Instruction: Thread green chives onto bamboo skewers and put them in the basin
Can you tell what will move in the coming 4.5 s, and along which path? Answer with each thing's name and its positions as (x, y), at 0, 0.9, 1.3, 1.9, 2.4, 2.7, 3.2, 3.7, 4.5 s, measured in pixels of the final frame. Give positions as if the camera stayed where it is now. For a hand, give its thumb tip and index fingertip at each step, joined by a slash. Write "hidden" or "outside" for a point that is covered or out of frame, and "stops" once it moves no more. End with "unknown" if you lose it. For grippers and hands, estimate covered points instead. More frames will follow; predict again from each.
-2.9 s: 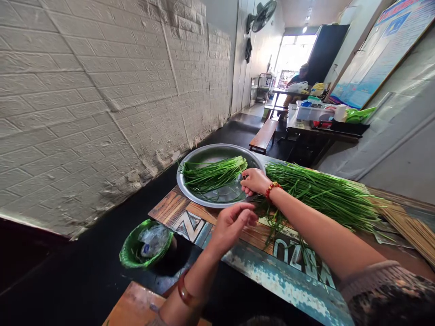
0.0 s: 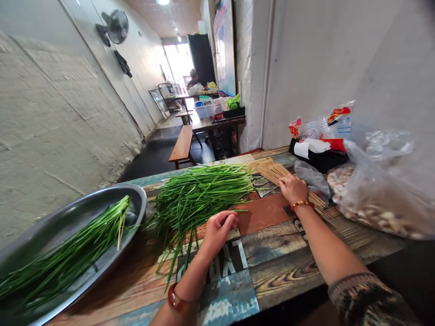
bamboo skewer: hidden hidden hidden (287, 189) (251, 176) (257, 213) (249, 208) (278, 240) hidden
bamboo skewer: hidden hidden hidden (284, 187) (250, 174) (251, 208) (250, 201) (275, 185) hidden
left hand: (234, 216)/(238, 217) (236, 215)/(238, 217) (240, 208)/(241, 208) (273, 175)/(271, 180) (233, 164)/(232, 169) (222, 199)/(224, 201) (229, 204)/(233, 204) (252, 227)/(254, 230) (211, 225)/(216, 222)
right hand: (281, 182)/(279, 184) (280, 180)/(278, 179) (274, 182)/(273, 183) (276, 183)/(273, 182) (284, 186)/(281, 185) (281, 177)/(275, 173) (263, 200)/(254, 199) (276, 186)/(271, 183) (251, 207)/(243, 206)

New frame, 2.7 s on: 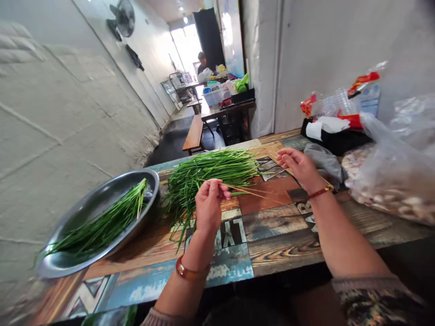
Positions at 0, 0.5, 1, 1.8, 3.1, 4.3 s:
bamboo skewer: (250, 193) (244, 188) (271, 218) hidden (257, 212) (254, 206)
bamboo skewer: (246, 188) (248, 182) (278, 168) hidden (291, 177) (291, 177)
left hand: (216, 179)/(219, 182) (224, 184)/(229, 184) (246, 206)/(249, 208) (213, 204)/(218, 202) (232, 191)/(234, 195) (231, 191)/(234, 196)
right hand: (282, 158)/(277, 156) (260, 181)/(253, 181) (276, 169)/(272, 165) (250, 189)/(242, 188) (243, 197)/(237, 193) (243, 203)/(238, 201)

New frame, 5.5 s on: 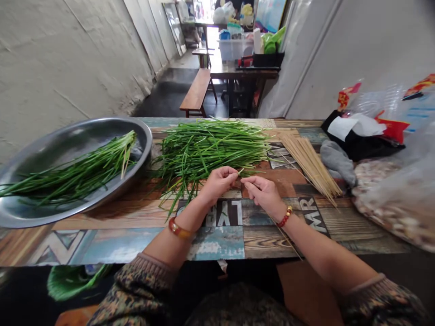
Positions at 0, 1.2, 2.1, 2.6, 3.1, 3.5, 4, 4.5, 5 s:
left hand: (242, 174)/(239, 178) (241, 179)/(238, 182) (241, 179)/(237, 182) (242, 180)/(239, 183) (243, 182)/(240, 186) (244, 184)/(241, 189) (241, 181)/(239, 184) (240, 179)/(237, 184) (243, 182)/(238, 187)
right hand: (245, 183)/(240, 183) (243, 184)/(239, 185) (244, 186)/(238, 184) (244, 185)/(239, 183) (244, 185)/(244, 191) stops

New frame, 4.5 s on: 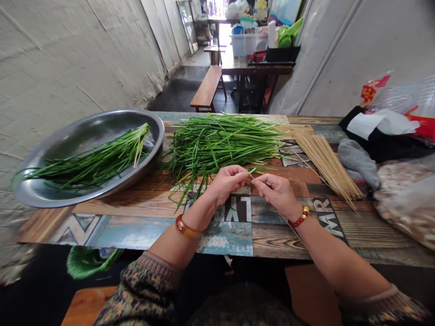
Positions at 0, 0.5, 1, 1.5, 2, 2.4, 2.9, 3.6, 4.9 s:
bamboo skewer: (280, 215) (281, 217) (281, 216) (281, 218) (294, 215) (300, 224) (298, 217) (303, 216) (290, 209)
green chive stalk: (229, 183) (230, 184) (231, 184) (233, 185) (244, 179) (252, 189) (256, 186) (250, 190) (243, 189)
green chive stalk: hidden hidden hidden hidden hidden hidden (240, 161) (235, 175) (235, 178)
left hand: (251, 173)/(247, 178) (254, 176)/(248, 181) (254, 174)/(249, 181) (258, 177)/(251, 185) (242, 167)/(243, 167) (258, 171)/(261, 172) (262, 164)/(262, 166) (260, 170)/(260, 167) (258, 166)/(256, 169)
right hand: (254, 182)/(253, 187) (254, 181)/(254, 188) (254, 182)/(252, 167) (254, 181)/(254, 178) (273, 179)/(271, 178) (278, 188)/(276, 184) (281, 184)/(279, 181) (276, 181)/(273, 177) (263, 176)/(255, 171)

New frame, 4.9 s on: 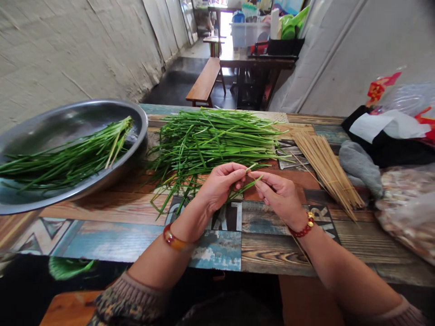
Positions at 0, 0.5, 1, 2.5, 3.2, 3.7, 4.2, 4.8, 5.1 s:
green chive stalk: (232, 197) (232, 197) (230, 197) (230, 191) (240, 189) (243, 195) (242, 196) (243, 197) (240, 199)
green chive stalk: (223, 185) (222, 185) (222, 188) (226, 186) (236, 183) (241, 192) (241, 193) (242, 194) (237, 195)
left hand: (250, 172)/(248, 174) (249, 172)/(248, 174) (250, 174)/(249, 179) (255, 180)/(251, 186) (244, 173)/(249, 175) (249, 183)/(248, 184) (247, 180)/(244, 181) (246, 182)/(242, 184) (241, 169)/(243, 171)
right hand: (256, 182)/(247, 176) (255, 183)/(247, 176) (254, 183)/(247, 179) (255, 182)/(253, 176) (259, 175)/(260, 179) (263, 174)/(263, 177) stops

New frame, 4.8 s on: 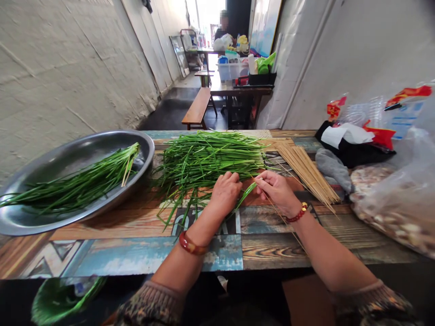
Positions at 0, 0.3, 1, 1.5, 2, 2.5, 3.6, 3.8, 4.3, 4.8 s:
bamboo skewer: (280, 216) (278, 216) (276, 224) (285, 220) (281, 221) (275, 217) (278, 221) stops
green chive stalk: hidden (215, 181) (219, 184) (230, 182) (230, 189) (222, 193) stops
left hand: (242, 189)/(239, 192) (236, 178)/(238, 180) (242, 183)/(241, 181) (223, 186)/(229, 180) (244, 184)/(246, 186) stops
right hand: (255, 180)/(256, 183) (254, 181)/(255, 185) (245, 184)/(244, 185) (260, 176)/(259, 178) (252, 181)/(252, 183) (249, 185)/(249, 181) (248, 186)/(244, 184) stops

